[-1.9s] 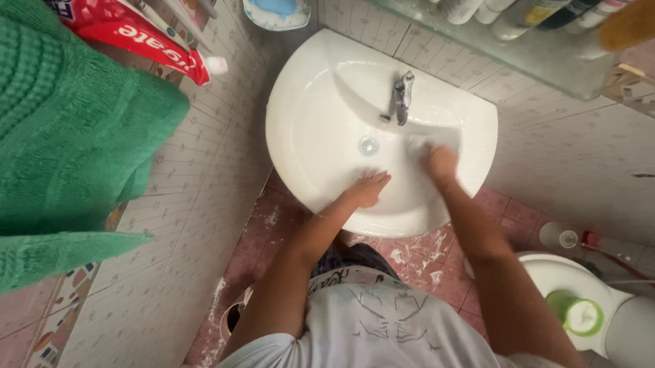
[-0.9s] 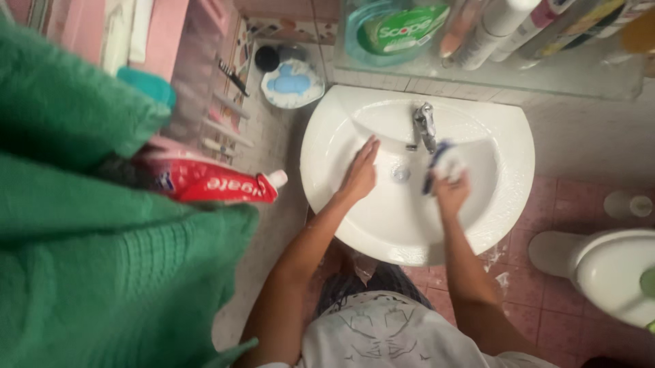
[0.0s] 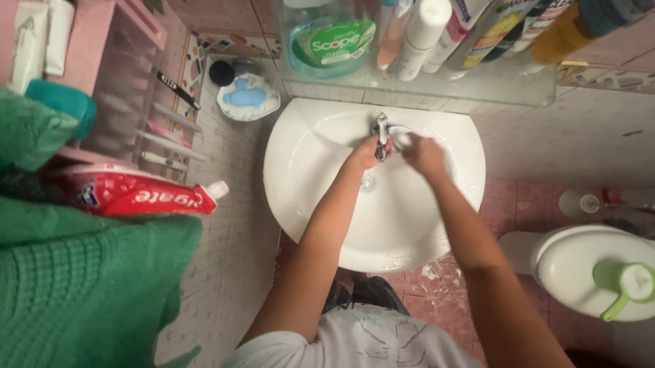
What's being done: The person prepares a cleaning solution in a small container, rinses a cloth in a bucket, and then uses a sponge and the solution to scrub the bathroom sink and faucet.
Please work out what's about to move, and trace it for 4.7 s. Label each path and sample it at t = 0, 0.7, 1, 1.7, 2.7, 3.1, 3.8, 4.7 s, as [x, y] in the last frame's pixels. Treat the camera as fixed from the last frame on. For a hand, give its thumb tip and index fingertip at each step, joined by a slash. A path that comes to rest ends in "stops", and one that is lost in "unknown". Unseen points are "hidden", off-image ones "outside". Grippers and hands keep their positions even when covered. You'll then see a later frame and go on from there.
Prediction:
white scrub brush with blue bristles: [403, 140] [403, 135] [404, 129] [397, 132] [404, 125] [405, 128] [412, 122] [445, 118]
left hand: [384, 130]/[389, 136] [390, 153]/[388, 154] [389, 148]/[385, 152] [385, 143]/[378, 147] [388, 143]/[388, 146] [388, 123]/[388, 115] [390, 124]/[388, 118] [395, 144]/[379, 112]
right hand: [405, 150]/[413, 134] [403, 139]/[413, 122] [399, 132]/[414, 116] [393, 133]/[406, 138] [403, 133]/[417, 123] [403, 135]/[411, 119] [410, 133]/[421, 114] [433, 132]/[429, 112]

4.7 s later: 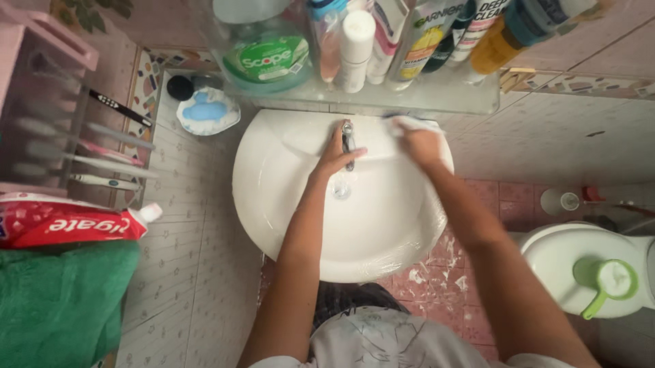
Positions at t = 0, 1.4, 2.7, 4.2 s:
white scrub brush with blue bristles: [411, 127] [420, 149] [307, 247] [304, 125]
left hand: [363, 154]/[346, 122] [354, 152]/[356, 152] [349, 176]/[340, 184] [260, 191]/[239, 168]
right hand: [402, 140]/[396, 121] [417, 165]/[426, 153] [301, 259]/[312, 239] [299, 132]/[302, 108]

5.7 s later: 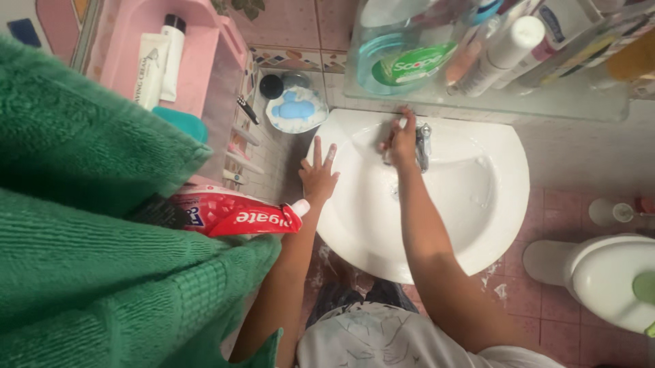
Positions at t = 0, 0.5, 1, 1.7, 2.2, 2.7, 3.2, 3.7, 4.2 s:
white scrub brush with blue bristles: [395, 136] [384, 140] [404, 178] [442, 132] [443, 126] [451, 143] [438, 162] [463, 159] [416, 193]
left hand: [338, 175]/[333, 145] [337, 175]/[332, 146] [397, 135]/[400, 125] [405, 145]/[407, 133] [405, 144]/[406, 131] [399, 165]/[408, 134] [397, 173]/[411, 141] [407, 160]/[408, 149] [387, 154]/[388, 148]
right hand: [395, 125]/[399, 114] [397, 119]/[394, 119] [396, 191]/[397, 169] [444, 140]/[437, 120] [444, 136]/[443, 115] [444, 154]/[452, 141] [437, 171]/[446, 155] [447, 172]/[460, 159] [427, 179]/[426, 185]

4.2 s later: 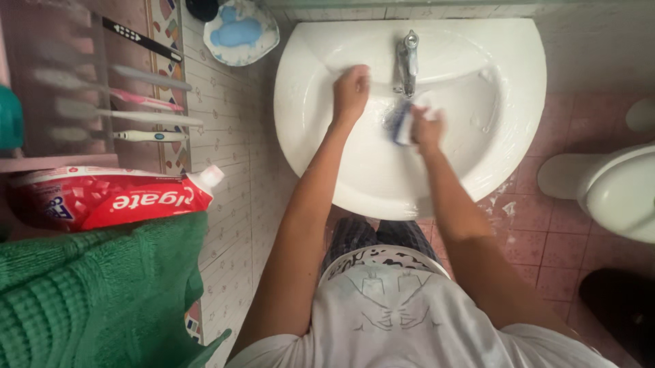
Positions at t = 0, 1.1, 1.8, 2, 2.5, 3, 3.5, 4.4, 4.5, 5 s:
white scrub brush with blue bristles: [407, 121] [402, 105] [377, 113] [403, 114] [370, 140] [337, 116] [329, 123] [346, 101] [350, 100] [334, 103]
left hand: [368, 77]/[369, 70] [313, 116]/[317, 95] [312, 112]/[317, 94] [312, 113]/[318, 95] [312, 111]/[318, 94] [311, 106]/[313, 85] [307, 102]/[310, 83] [306, 98]/[303, 75] [306, 98]/[303, 75] [309, 103]/[305, 79]
right hand: [420, 103]/[420, 110] [417, 97]/[406, 99] [376, 125]/[384, 105] [389, 121]/[400, 107] [381, 144]/[389, 131] [332, 131]/[338, 107] [326, 137]/[328, 126] [335, 104]/[347, 82] [340, 107]/[353, 87] [334, 111]/[343, 90]

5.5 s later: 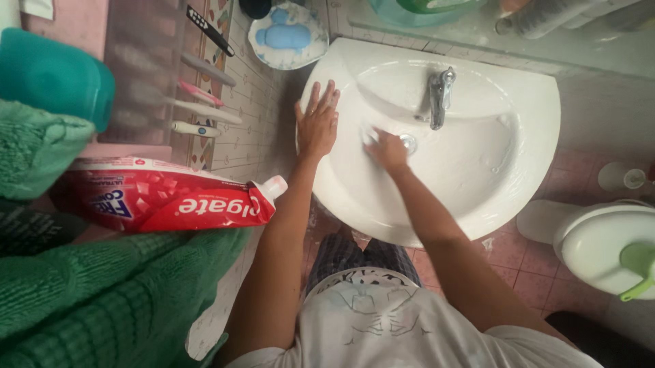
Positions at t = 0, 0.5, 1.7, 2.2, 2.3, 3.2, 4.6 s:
white scrub brush with blue bristles: [372, 138] [395, 193] [429, 191] [407, 149] [429, 139] [507, 138] [501, 121]
left hand: [336, 115]/[337, 90] [340, 119]/[338, 89] [384, 209]/[378, 199] [383, 209]/[380, 210] stops
right hand: [361, 145]/[371, 127] [378, 196]/[386, 188] [423, 193]/[435, 186] [401, 159]/[410, 140] [418, 151]/[431, 134] [483, 150]/[488, 156] [484, 138]/[510, 108]

